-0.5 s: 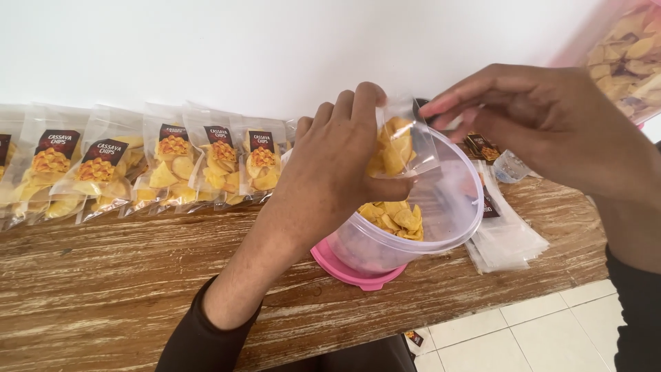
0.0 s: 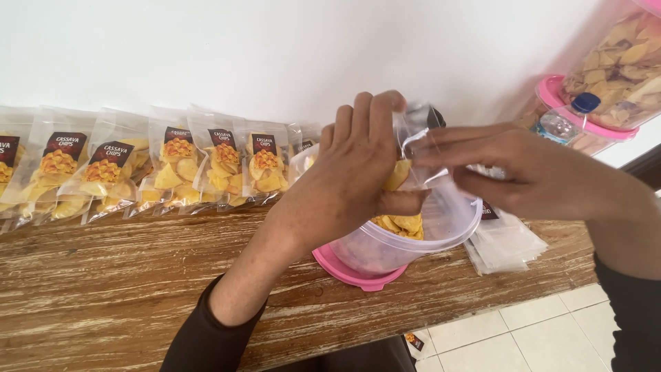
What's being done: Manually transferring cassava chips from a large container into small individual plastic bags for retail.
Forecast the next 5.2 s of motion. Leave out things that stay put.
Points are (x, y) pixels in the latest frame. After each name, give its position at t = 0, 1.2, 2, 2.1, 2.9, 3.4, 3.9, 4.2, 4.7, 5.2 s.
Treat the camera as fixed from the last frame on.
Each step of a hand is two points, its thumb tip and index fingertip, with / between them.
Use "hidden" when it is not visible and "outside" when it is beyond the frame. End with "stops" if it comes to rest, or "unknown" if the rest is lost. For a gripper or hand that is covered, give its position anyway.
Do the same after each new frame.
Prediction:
small clear bag of cassava chips: (403, 165) (317, 322) (300, 334) (301, 338) (317, 355) (309, 361) (304, 364) (300, 358) (301, 350) (300, 367)
left hand: (426, 203)/(409, 121) (347, 329)/(332, 252) (303, 324)/(299, 312) (298, 326)/(291, 313) (334, 316)/(326, 308) (315, 316)/(313, 309) (286, 323)/(291, 319) (286, 321)/(285, 316) (275, 319)/(284, 321) (277, 326)/(284, 318)
right hand: (456, 178)/(406, 161) (360, 308)/(335, 283) (333, 318)/(325, 289) (335, 315)/(339, 311) (330, 309)/(330, 305) (311, 324)/(310, 315) (311, 313)/(312, 307) (300, 321)/(299, 310) (304, 309)/(302, 305) (291, 324)/(288, 320)

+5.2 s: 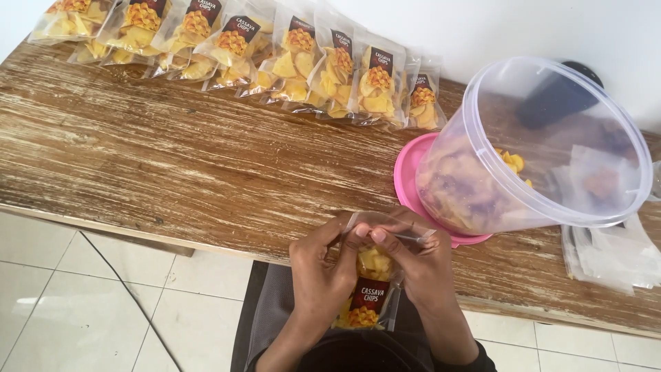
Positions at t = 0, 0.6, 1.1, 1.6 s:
small clear bag of cassava chips: (373, 273) (364, 267) (384, 275) (497, 127)
left hand: (365, 228)/(369, 225) (359, 223)/(361, 216) (387, 230)/(384, 224) (454, 35)/outside
right hand: (373, 234)/(370, 229) (378, 222)/(375, 226) (434, 212)/(408, 232) (552, 107)/(520, 93)

